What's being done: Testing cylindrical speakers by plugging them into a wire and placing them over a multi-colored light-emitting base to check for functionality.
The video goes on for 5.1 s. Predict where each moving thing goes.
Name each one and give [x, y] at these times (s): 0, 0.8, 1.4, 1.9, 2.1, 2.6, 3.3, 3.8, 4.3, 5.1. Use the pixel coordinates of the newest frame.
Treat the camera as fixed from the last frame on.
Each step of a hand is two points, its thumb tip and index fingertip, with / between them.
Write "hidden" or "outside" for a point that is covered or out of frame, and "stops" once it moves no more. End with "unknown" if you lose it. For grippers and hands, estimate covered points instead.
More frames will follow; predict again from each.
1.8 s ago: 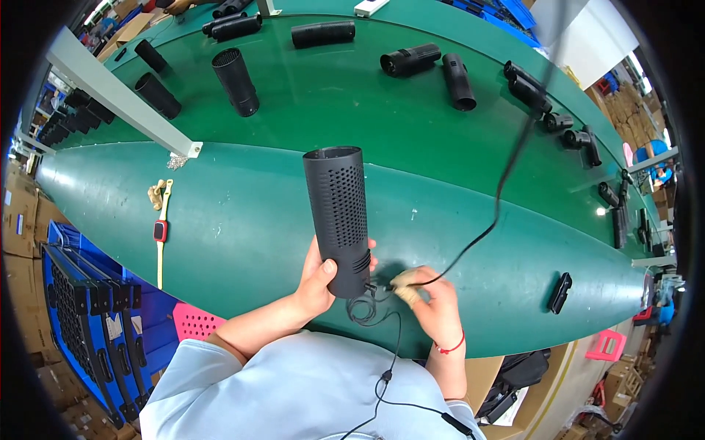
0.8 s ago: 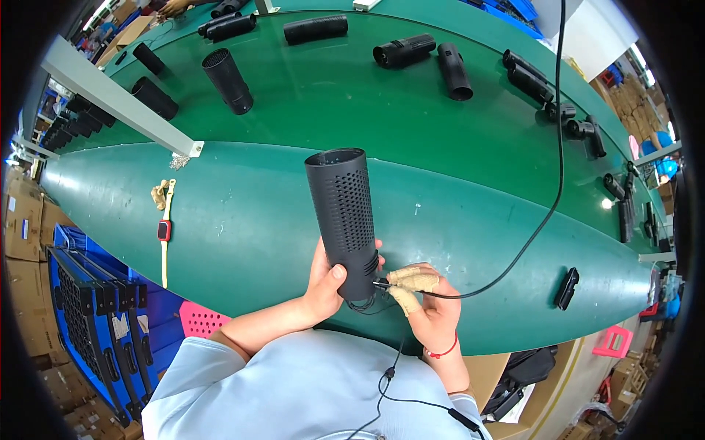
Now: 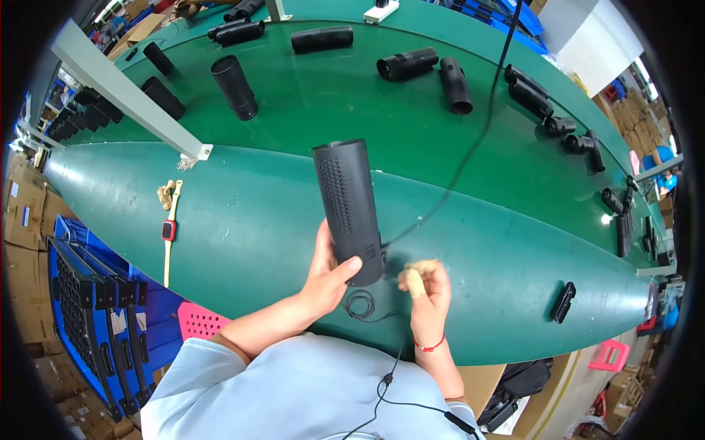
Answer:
black perforated cylindrical speaker: [349, 212] [377, 222] [394, 324] [405, 331] [407, 336] [413, 340] [411, 350] [411, 352] [412, 350] [404, 364]
long black power cable: [480, 137] [454, 129] [428, 143] [437, 146] [441, 151] [443, 153] [445, 157] [444, 158] [450, 155] [451, 168]
thin black coiled audio cable: [359, 304] [355, 314] [382, 260] [387, 259] [386, 264] [386, 267] [387, 272] [387, 273] [389, 277] [392, 284]
left hand: [352, 259]/[352, 214] [374, 288]/[364, 214] [376, 306]/[388, 265] [381, 310]/[393, 277] [382, 314]/[397, 284] [384, 320]/[401, 302] [389, 324]/[403, 313] unknown
right hand: [404, 274]/[406, 265] [392, 281]/[380, 273] [394, 290]/[381, 279] [400, 287]/[382, 282] [408, 293]/[391, 284] [405, 298]/[388, 292] [401, 299]/[386, 296] [397, 300]/[385, 296] [393, 305]/[383, 294] [403, 314]/[386, 302]

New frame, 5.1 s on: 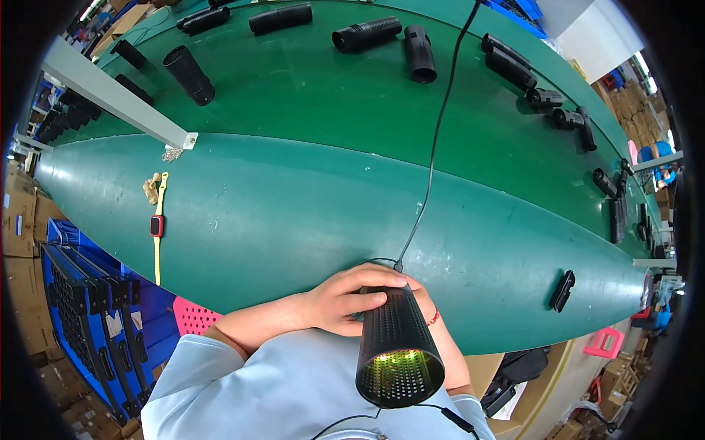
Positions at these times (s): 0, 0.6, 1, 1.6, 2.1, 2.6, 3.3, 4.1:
black perforated cylindrical speaker: [398, 344] [399, 344] [405, 346] [344, 256] [331, 236] [318, 243] [278, 121] [259, 76]
long black power cable: [435, 137] [431, 135] [440, 138] [474, 100] [494, 95] [575, 144] [503, 116] [330, 88]
thin black coiled audio cable: [381, 260] [379, 262] [375, 261] [344, 323] [347, 323] [347, 326] [395, 314] [402, 299]
left hand: [382, 319]/[390, 300] [380, 318]/[393, 294] [383, 321]/[395, 306] [367, 309]/[365, 242] [338, 275]/[357, 224] [335, 279]/[351, 227] [310, 153]/[294, 121] [408, 92]/[408, 59]
right hand: [395, 292]/[377, 281] [387, 289]/[377, 280] [387, 293]/[375, 281] [385, 284]/[376, 269] [401, 281]/[400, 256] [434, 295]/[446, 276] [469, 271]/[470, 257] [425, 275]/[421, 266]

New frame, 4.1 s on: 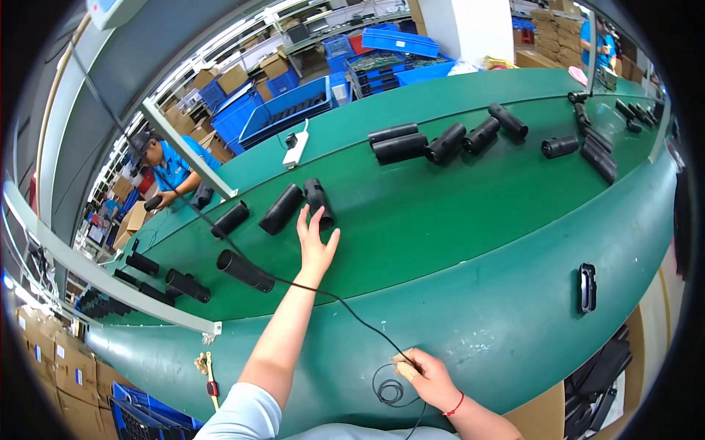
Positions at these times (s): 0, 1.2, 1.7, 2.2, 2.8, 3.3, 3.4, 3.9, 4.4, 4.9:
black perforated cylindrical speaker: [318, 202] [325, 335] [319, 362] [318, 367] [310, 358] [315, 368] [317, 368] [317, 360] [349, 345] [381, 387]
long black power cable: [270, 275] [348, 266] [347, 283] [433, 255] [449, 225] [506, 234] [490, 246] [392, 262] [348, 242] [356, 257]
thin black coiled audio cable: [389, 390] [394, 394] [365, 409] [372, 413] [358, 410] [356, 416] [357, 416] [358, 415] [359, 417] [411, 429]
left hand: [338, 234]/[321, 211] [345, 361]/[329, 333] [345, 383]/[339, 358] [348, 390]/[334, 365] [330, 376]/[323, 353] [347, 389]/[327, 356] [355, 392]/[325, 357] [345, 396]/[337, 348] [372, 392]/[336, 342] [389, 392]/[372, 361]
right hand: [403, 366]/[397, 361] [395, 383]/[392, 375] [376, 407]/[374, 398] [368, 407]/[369, 388] [406, 378]/[399, 370] [384, 394]/[379, 386] [385, 396]/[379, 387] [407, 364]/[405, 354] [396, 374]/[383, 372] [397, 376]/[384, 369]

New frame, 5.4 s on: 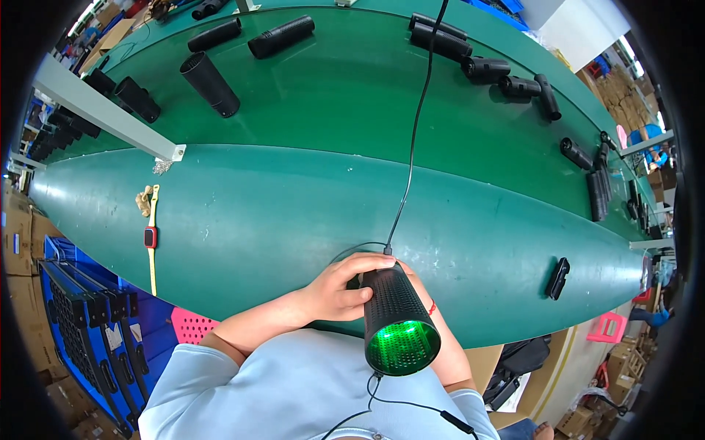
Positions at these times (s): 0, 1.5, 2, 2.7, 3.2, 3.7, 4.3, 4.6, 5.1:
black perforated cylindrical speaker: [398, 318] [397, 329] [404, 344] [398, 339] [406, 331] [404, 326] [326, 212] [334, 225] [304, 232]
long black power cable: [415, 126] [409, 140] [419, 150] [408, 149] [403, 143] [403, 136] [376, 46] [459, 74] [551, 136]
thin black coiled audio cable: [358, 246] [357, 249] [356, 253] [356, 253] [353, 251] [354, 253] [345, 313] [355, 322] [355, 322]
left hand: [375, 291]/[385, 273] [380, 303]/[388, 283] [384, 309]/[396, 287] [380, 309]/[388, 291] [381, 303]/[386, 283] [381, 302]/[386, 279] [345, 269]/[340, 211] [327, 263]/[349, 216] [328, 274]/[328, 230]
right hand: [386, 268]/[370, 260] [384, 279]/[371, 272] [390, 282]/[377, 281] [384, 281]/[372, 274] [380, 282]/[369, 278] [386, 285]/[373, 279] [375, 276]/[365, 269] [409, 283]/[400, 272] [451, 305]/[458, 297]

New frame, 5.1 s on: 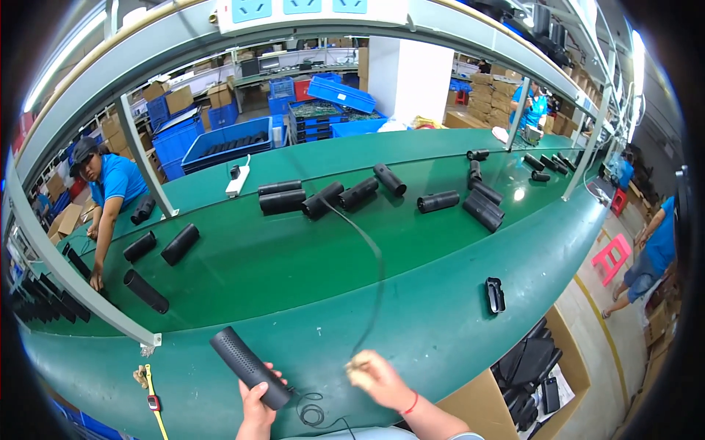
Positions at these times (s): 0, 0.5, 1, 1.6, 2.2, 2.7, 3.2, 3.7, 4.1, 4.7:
black perforated cylindrical speaker: [250, 367] [237, 349] [196, 280] [189, 280] stops
black perforated cylindrical speaker: [323, 200] [323, 200] [323, 200] [323, 200] [314, 210] [259, 356] [277, 362] [285, 361] [280, 365] [291, 366]
long black power cable: [358, 230] [336, 264] [250, 267] [266, 328] [298, 329] [297, 287] [293, 264] [286, 268] [299, 260] [303, 260]
thin black coiled audio cable: [312, 415] [326, 412] [343, 390] [352, 383] [357, 379] [349, 389] [314, 419] [313, 419] [312, 418] [317, 419]
left hand: [273, 386]/[265, 362] [256, 362]/[238, 338] [209, 280]/[192, 276] [309, 223]/[294, 199] [291, 219]/[286, 217] [250, 389]/[262, 367] [269, 378]/[286, 359] [296, 383]/[283, 359] [297, 386]/[282, 360] [312, 391]/[289, 360]
right hand: [360, 372]/[360, 364] [383, 349]/[385, 347] [371, 345]/[370, 338] [362, 360]/[362, 355] [360, 360]/[358, 352] [356, 362]/[352, 356] [341, 397]/[335, 390] [331, 405]/[328, 402] [334, 408]/[335, 404] [342, 404]/[346, 401]

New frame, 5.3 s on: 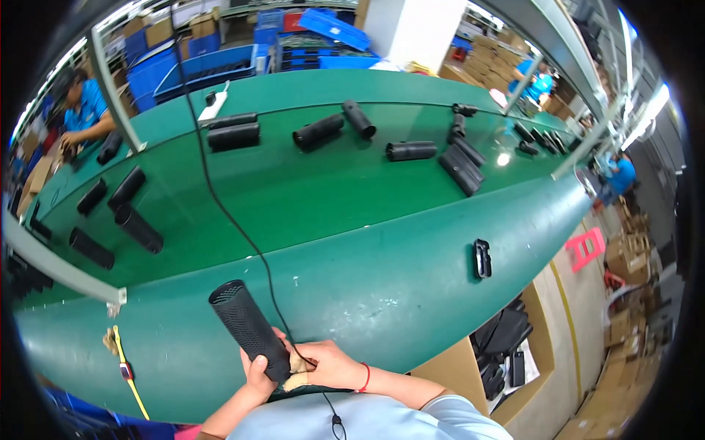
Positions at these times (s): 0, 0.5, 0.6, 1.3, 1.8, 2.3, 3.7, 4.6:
black perforated cylindrical speaker: [250, 330] [240, 320] [241, 312] [246, 308] [268, 313] [278, 282] [335, 352] [305, 363]
long black power cable: [216, 198] [218, 200] [284, 217] [315, 191] [341, 160] [270, 181] [266, 195] [253, 202]
thin black coiled audio cable: [328, 403] [283, 384] [283, 381] [282, 383] [288, 384] [297, 369] [282, 321] [348, 380]
left hand: [262, 352]/[261, 325] [256, 340]/[239, 316] [262, 335]/[241, 308] [271, 335]/[245, 304] [287, 344]/[260, 299] [286, 309]/[274, 274] [316, 348]/[292, 320] [307, 352]/[291, 321]
right hand: [290, 368]/[299, 362] [314, 325]/[312, 318] [315, 327]/[313, 318] [305, 347]/[302, 342] [311, 315]/[312, 304] [307, 319]/[299, 319] [314, 327]/[298, 328] [314, 330]/[299, 333]

